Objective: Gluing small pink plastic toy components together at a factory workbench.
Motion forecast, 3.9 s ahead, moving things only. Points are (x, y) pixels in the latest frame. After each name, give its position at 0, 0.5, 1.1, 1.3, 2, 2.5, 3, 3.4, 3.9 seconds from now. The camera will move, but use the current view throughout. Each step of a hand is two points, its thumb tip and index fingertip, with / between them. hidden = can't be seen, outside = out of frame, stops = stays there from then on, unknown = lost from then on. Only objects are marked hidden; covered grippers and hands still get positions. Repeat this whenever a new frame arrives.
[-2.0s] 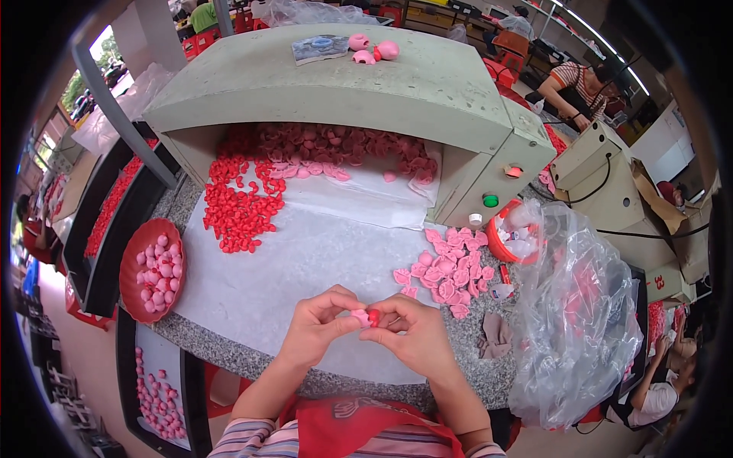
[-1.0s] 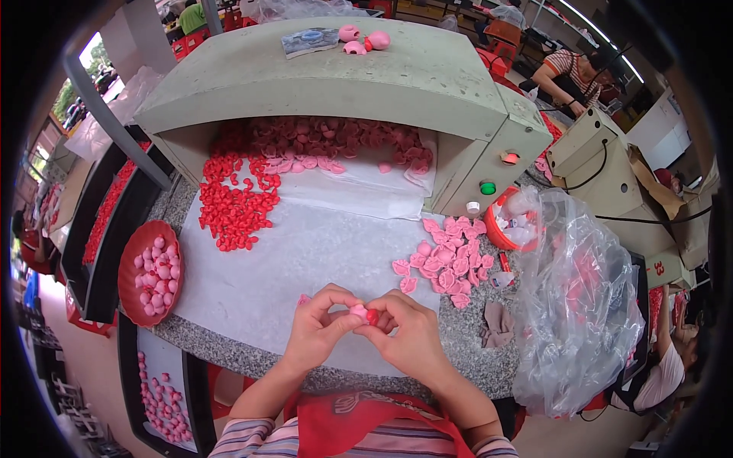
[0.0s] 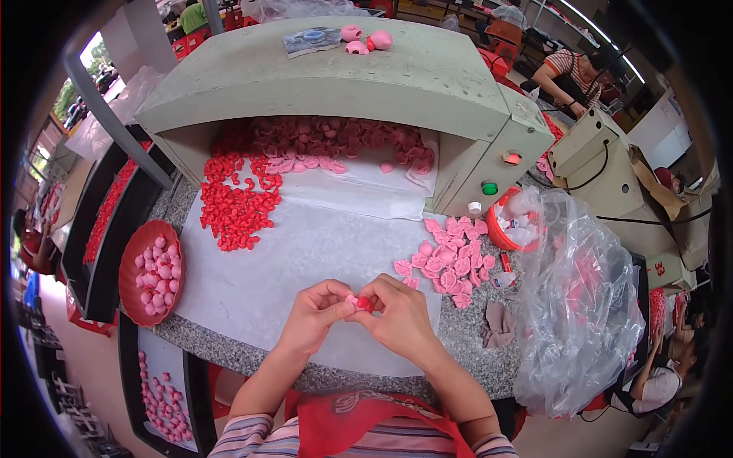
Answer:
pink plastic shell: (352, 300) (358, 274) (340, 290) stops
red plastic bow: (363, 303) (366, 274) (337, 300) stops
pink plastic shell: hidden hidden (318, 155) (286, 220) (295, 290) (329, 316) (333, 309) (334, 312) (343, 310)
red plastic bow: hidden hidden hidden hidden (356, 264) (349, 314) (345, 309) (349, 316) (357, 310)
left hand: (351, 302)/(352, 295) (356, 201)/(352, 184) (314, 155)/(320, 150) (276, 224)/(284, 213) (302, 301)/(305, 277) (333, 324)/(333, 303) (333, 312)/(337, 295) (339, 315)/(335, 297) (344, 312)/(342, 302)
right hand: (350, 313)/(367, 299) (357, 283)/(364, 273) (306, 255)/(308, 239) (284, 225)/(284, 218) (352, 281)/(343, 254) (348, 329)/(346, 300) (349, 324)/(345, 300) (346, 330)/(350, 307) (345, 327)/(357, 308)

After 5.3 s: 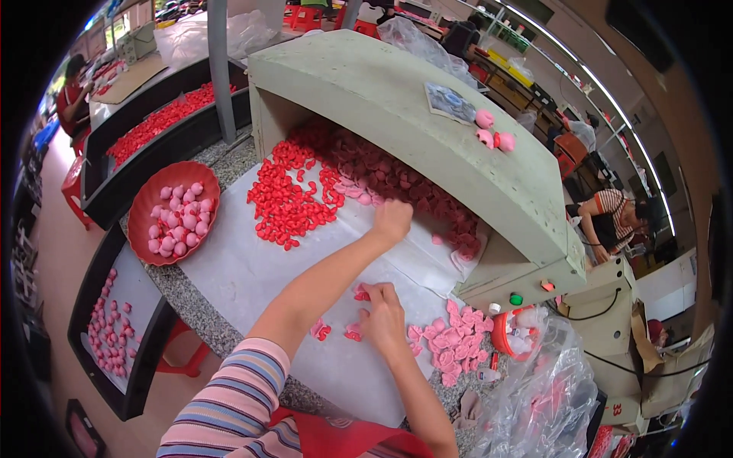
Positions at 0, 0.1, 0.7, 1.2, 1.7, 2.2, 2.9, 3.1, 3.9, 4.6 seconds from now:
pink plastic shell: hidden hidden (304, 263) (343, 316) (352, 339) (363, 346) (368, 350) (369, 352) (360, 345) (324, 285)
red plastic bow: hidden hidden (332, 219) (370, 304) (368, 340) (373, 351) (379, 356) (380, 358) (369, 349) (323, 293)
left hand: (402, 221)/(403, 217) (402, 220)/(403, 217) (298, 256)/(307, 251) (335, 316)/(347, 295) (352, 341)/(358, 320) (359, 342)/(368, 328) (364, 354)/(369, 340) (365, 352)/(368, 342) (351, 339)/(352, 332) (346, 201)/(337, 195)
right hand: (368, 306)/(366, 289) (368, 305)/(366, 287) (329, 225)/(335, 213) (367, 313)/(369, 284) (366, 350)/(375, 321) (364, 360)/(376, 336) (362, 356)/(371, 341) (362, 355)/(374, 343) (352, 343)/(365, 335) (333, 300)/(334, 287)

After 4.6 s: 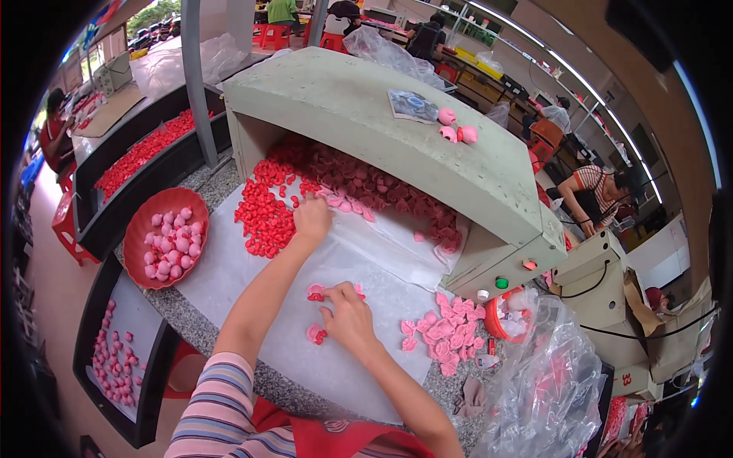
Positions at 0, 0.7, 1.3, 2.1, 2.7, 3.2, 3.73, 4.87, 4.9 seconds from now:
pink plastic shell: hidden hidden (375, 300) (376, 340) (383, 343) (383, 347) (378, 333) hidden hidden
red plastic bow: hidden (389, 278) (388, 280) (387, 342) (395, 354) (393, 353) (388, 337) hidden hidden
left hand: (330, 212)/(321, 207) (384, 228)/(383, 224) (361, 290)/(373, 286) (369, 345)/(376, 332) (380, 348)/(384, 337) (380, 350)/(382, 343) (377, 337)/(376, 327) (290, 275)/(301, 256) (292, 278)/(302, 260)
right hand: (328, 306)/(327, 293) (402, 283)/(404, 281) (388, 278)/(389, 268) (383, 354)/(390, 328) (378, 365)/(392, 349) (378, 358)/(394, 350) (378, 340)/(388, 331) (336, 240)/(332, 230) (339, 244)/(335, 234)

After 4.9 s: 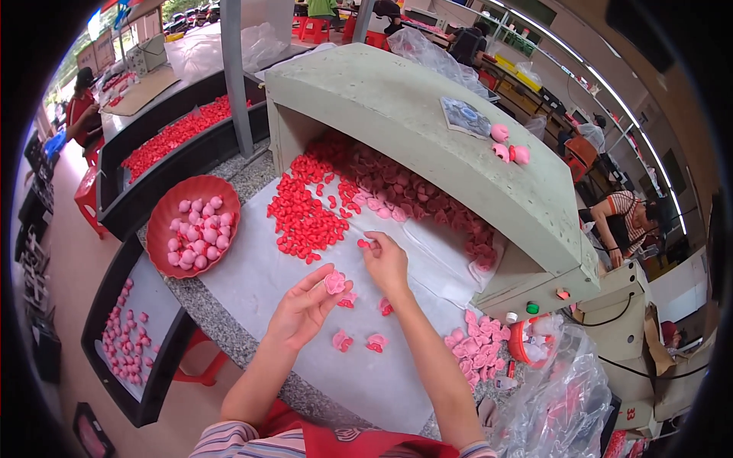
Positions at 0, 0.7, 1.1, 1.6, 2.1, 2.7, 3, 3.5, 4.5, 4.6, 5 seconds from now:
pink plastic shell: (334, 282) (396, 329) (395, 331) (402, 339) (401, 339) (394, 325) (383, 313) (384, 278) hidden hidden hidden
red plastic bow: (363, 244) (403, 328) (399, 333) (403, 338) (403, 339) (394, 327) (384, 319) (376, 283) hidden hidden hidden
pink plastic shell: hidden hidden hidden hidden hidden hidden hidden hidden (312, 271) (315, 272) (324, 283)
red plastic bow: hidden hidden hidden hidden hidden hidden hidden hidden hidden (344, 223) (354, 245)
left hand: (326, 283)/(337, 264) (380, 328)/(389, 309) (387, 332)/(396, 316) (394, 336)/(401, 326) (397, 340)/(400, 331) (390, 324)/(393, 319) (380, 312)/(381, 310) (375, 280)/(381, 274) (307, 261)/(312, 253) (305, 268)/(314, 257) (323, 296)/(322, 265)
right hand: (375, 249)/(372, 238) (403, 341)/(415, 326) (399, 351)/(412, 331) (390, 350)/(408, 336) (391, 342)/(409, 335) (381, 333)/(395, 326) (375, 320)/(386, 317) (431, 285)/(446, 270) (352, 228)/(356, 219) (347, 229)/(349, 219) (353, 254)/(355, 241)

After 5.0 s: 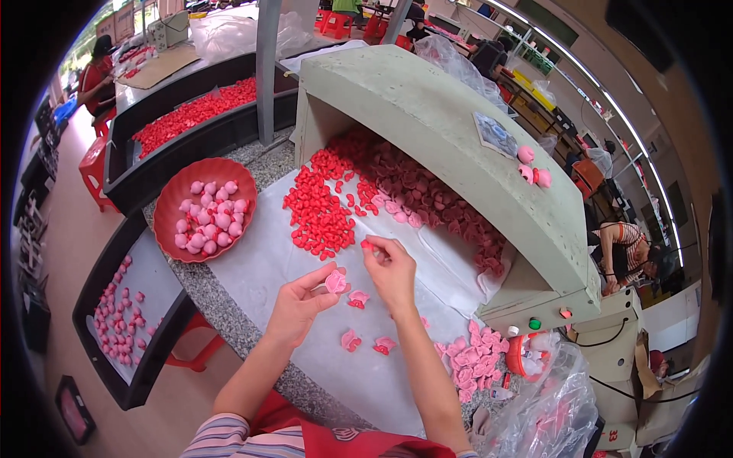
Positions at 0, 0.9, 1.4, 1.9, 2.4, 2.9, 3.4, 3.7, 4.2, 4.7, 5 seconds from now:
pink plastic shell: (336, 282) (383, 321) (400, 335) (399, 340) (402, 341) (433, 324) (434, 321) stops
red plastic bow: (366, 245) (392, 330) (404, 345) (410, 347) (412, 349) (442, 328) (438, 325) (436, 324) stops
pink plastic shell: hidden hidden hidden hidden hidden hidden hidden hidden (317, 267) (336, 283) (378, 307)
red plastic bow: hidden hidden hidden hidden hidden hidden hidden hidden (350, 236) (360, 250) (400, 315)
left hand: (334, 295)/(334, 263) (379, 319)/(385, 307) (393, 330)/(395, 324) (398, 338)/(395, 337) (399, 339)/(395, 338) (420, 312)/(420, 296) (490, 258)/(489, 245) (468, 227)/(463, 219) (303, 269)/(314, 256) (322, 287)/(330, 269) (370, 312)/(379, 288)
right hand: (365, 254)/(367, 242) (383, 340)/(392, 327) (385, 353)/(398, 342) (387, 343)/(404, 340) (389, 345)/(404, 340) (428, 327)/(437, 323) (424, 330)/(430, 316) (414, 314)/(418, 304) (354, 243)/(357, 235) (358, 258)/(364, 247) (406, 324)/(406, 305)

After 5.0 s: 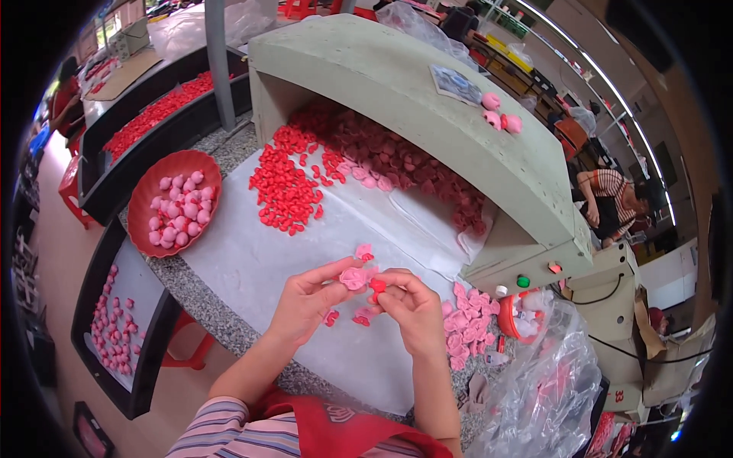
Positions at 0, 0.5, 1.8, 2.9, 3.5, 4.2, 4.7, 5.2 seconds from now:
pink plastic shell: (354, 278) (372, 306) (381, 320) (393, 319) hidden hidden hidden hidden
red plastic bow: (377, 285) (386, 311) (389, 324) (389, 327) hidden hidden hidden hidden
pink plastic shell: hidden hidden hidden hidden (298, 247) (381, 307) (402, 328) (401, 333)
red plastic bow: hidden hidden hidden hidden (326, 217) (396, 322) (425, 344) (422, 345)
left hand: (341, 283)/(349, 258) (376, 316)/(379, 299) (381, 319)/(380, 314) (464, 223)/(458, 211) (297, 249)/(302, 227) (378, 321)/(381, 290) (395, 338)/(402, 304) (392, 344)/(404, 317)
right hand: (381, 292)/(379, 273) (383, 331)/(393, 305) (375, 327)/(392, 326) (399, 339)/(403, 322) (327, 223)/(327, 216) (412, 307)/(396, 305) (430, 341)/(426, 326) (434, 341)/(426, 326)

